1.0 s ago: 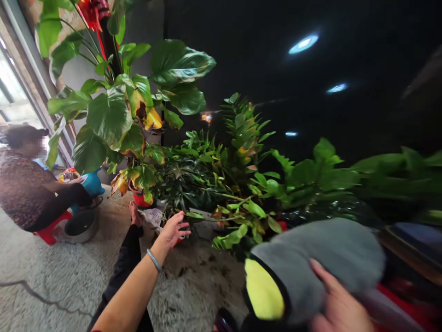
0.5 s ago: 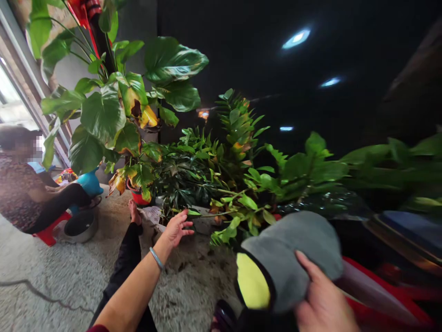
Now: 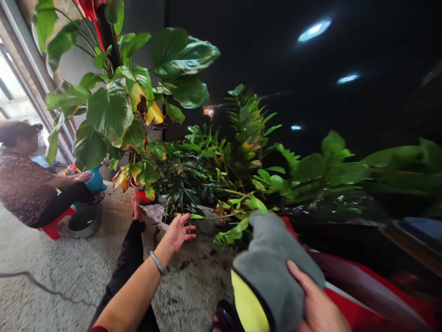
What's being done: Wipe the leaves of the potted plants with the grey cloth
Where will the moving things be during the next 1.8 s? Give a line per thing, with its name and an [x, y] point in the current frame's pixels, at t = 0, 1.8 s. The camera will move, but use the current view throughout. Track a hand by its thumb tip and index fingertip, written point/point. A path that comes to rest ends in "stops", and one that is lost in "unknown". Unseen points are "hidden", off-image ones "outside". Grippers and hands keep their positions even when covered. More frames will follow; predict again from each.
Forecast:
grey and yellow cloth: [275, 272] [164, 190]
left hand: [180, 214]/[190, 215] [157, 209]/[162, 208]
right hand: [273, 259]/[269, 258] [164, 188]/[167, 186]

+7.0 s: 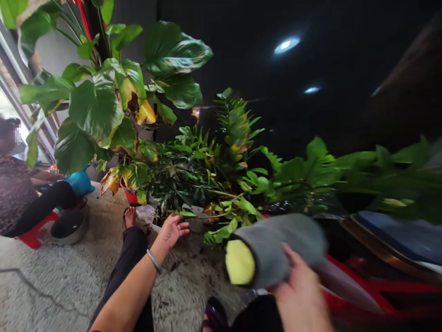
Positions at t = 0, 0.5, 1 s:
grey and yellow cloth: hidden [286, 248] [237, 246]

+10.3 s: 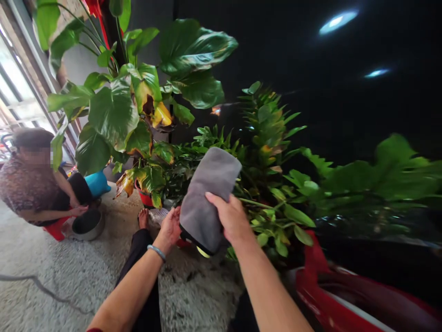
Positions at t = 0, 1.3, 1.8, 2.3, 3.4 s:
grey and yellow cloth: [209, 198] [210, 194] [210, 206] [228, 246] [211, 223]
left hand: [177, 209]/[182, 209] [211, 198]/[209, 178] [215, 201]/[208, 187] [241, 259]/[227, 228] [218, 226]/[215, 214]
right hand: [205, 199]/[203, 197] [225, 219]/[219, 218] [237, 220]/[221, 220] [233, 223]/[226, 223] [263, 224]/[241, 222]

